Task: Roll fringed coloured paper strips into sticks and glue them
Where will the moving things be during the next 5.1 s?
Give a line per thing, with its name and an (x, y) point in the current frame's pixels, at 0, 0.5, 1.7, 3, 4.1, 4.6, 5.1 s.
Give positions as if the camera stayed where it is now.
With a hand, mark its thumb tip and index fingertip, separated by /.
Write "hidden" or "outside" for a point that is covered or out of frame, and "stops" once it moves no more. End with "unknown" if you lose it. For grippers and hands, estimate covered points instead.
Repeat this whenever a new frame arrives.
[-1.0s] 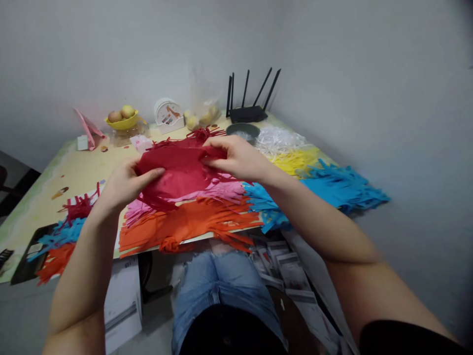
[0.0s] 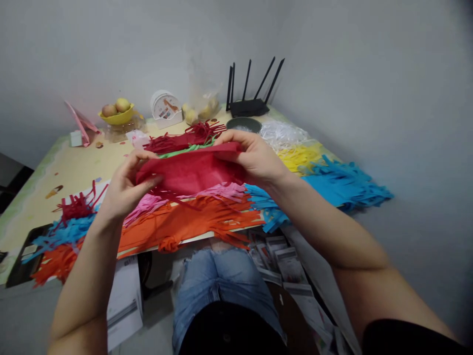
red fringed paper strip: (189, 171) (191, 172) (187, 181) (197, 174) (197, 177) (195, 177) (197, 184)
left hand: (162, 177)/(155, 168) (152, 183)/(158, 185) (185, 185)/(183, 174) (177, 184)/(165, 182) (177, 185)/(168, 194) (177, 183)/(178, 178) (179, 191)/(179, 195)
right hand: (211, 156)/(214, 150) (226, 163)/(219, 162) (204, 177)/(206, 180) (215, 175)/(212, 167) (214, 176)/(207, 171) (214, 175)/(207, 172) (219, 187)/(213, 188)

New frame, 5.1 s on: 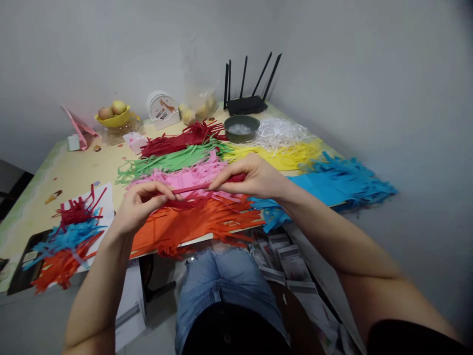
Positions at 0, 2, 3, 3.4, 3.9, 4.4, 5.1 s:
red fringed paper strip: (192, 188) (176, 145) (162, 163) (163, 174) (154, 186) (158, 189) (159, 192)
left hand: (174, 196)/(174, 199) (167, 137)/(167, 140) (172, 165)/(174, 165) (168, 179)/(171, 179) (167, 184)/(170, 186) (164, 188)/(170, 185) (171, 188)/(171, 186)
right hand: (215, 191)/(209, 192) (231, 124)/(233, 125) (176, 164)/(176, 164) (172, 177)/(173, 179) (171, 183)/(170, 184) (171, 186)/(171, 186) (173, 187)/(174, 186)

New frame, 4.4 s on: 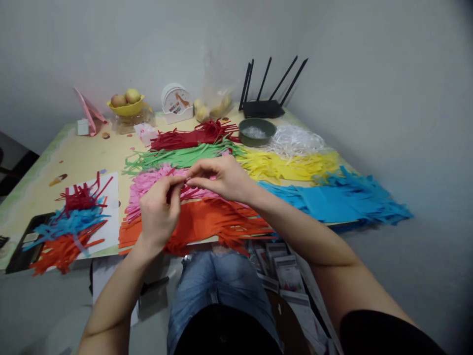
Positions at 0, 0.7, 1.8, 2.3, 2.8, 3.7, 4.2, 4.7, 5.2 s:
red fringed paper strip: (180, 185) (179, 188) (156, 196) (116, 196) (79, 196) stops
left hand: (179, 184)/(185, 181) (187, 185)/(186, 183) (135, 180)/(136, 177) unknown
right hand: (187, 183)/(186, 182) (189, 184)/(189, 183) (191, 174)/(189, 175) (202, 197)/(200, 194) (206, 190)/(203, 191) (205, 191)/(201, 190) (205, 190)/(201, 190) (206, 190)/(202, 190) (196, 189)/(193, 187)

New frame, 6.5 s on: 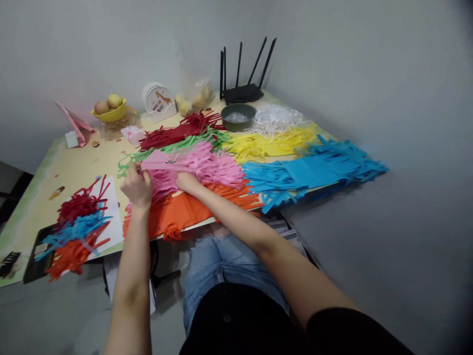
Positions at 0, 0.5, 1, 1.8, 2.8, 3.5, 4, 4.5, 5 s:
pink fringed paper strip: (157, 162) (108, 165) (124, 167) (164, 174) (172, 149) (179, 153) (178, 163) (180, 167) (182, 159)
left hand: (142, 171)/(141, 165) (94, 172)/(96, 170) unknown

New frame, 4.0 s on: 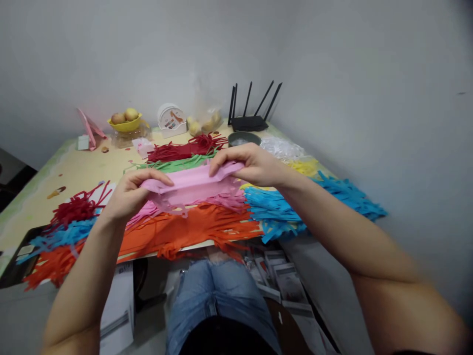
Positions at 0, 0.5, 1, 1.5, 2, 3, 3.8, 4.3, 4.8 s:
pink fringed paper strip: (191, 183) (194, 188) (194, 180) (195, 189) (198, 186) (197, 189) (197, 204) (199, 196) (201, 193)
left hand: (161, 190)/(170, 187) (189, 197)/(185, 195) (177, 187)/(178, 186) (168, 191)/(170, 197) (185, 192)/(179, 190) (186, 196)/(181, 193) (182, 202)/(185, 206) (193, 198)/(196, 201) (189, 190)/(197, 187)
right hand: (231, 174)/(211, 178) (219, 189)/(205, 189) (212, 179)/(206, 180) (221, 181)/(212, 191) (216, 185)/(211, 180) (214, 188)/(207, 181) (221, 199)/(210, 203) (215, 203)/(201, 190) (198, 192)/(192, 193)

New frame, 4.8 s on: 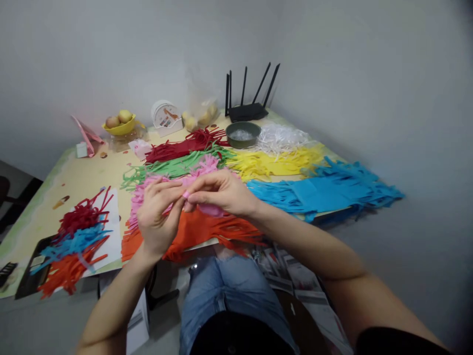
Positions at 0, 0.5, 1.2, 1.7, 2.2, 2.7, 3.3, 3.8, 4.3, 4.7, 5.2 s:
pink fringed paper strip: (194, 198) (179, 178) (191, 174) (192, 174) (191, 166) (177, 195) (178, 198) (177, 202) (174, 203) (171, 199) (171, 205)
left hand: (183, 195)/(190, 192) (177, 169)/(180, 169) (190, 158)/(185, 167) (187, 161)/(183, 168) (190, 154)/(188, 158) (174, 178)/(173, 182) (174, 192)/(176, 194) (174, 191)/(172, 192) (172, 192)/(170, 193) (167, 193)/(163, 193) (167, 198)/(164, 201)
right hand: (188, 200)/(184, 199) (179, 174)/(180, 172) (218, 126)/(215, 129) (240, 132)/(239, 132) (197, 153)/(196, 156) (174, 182)/(175, 182) (181, 189)/(178, 192) (175, 190)/(175, 192) (171, 193)/(172, 193) (169, 191)/(168, 191) (165, 193)/(168, 197)

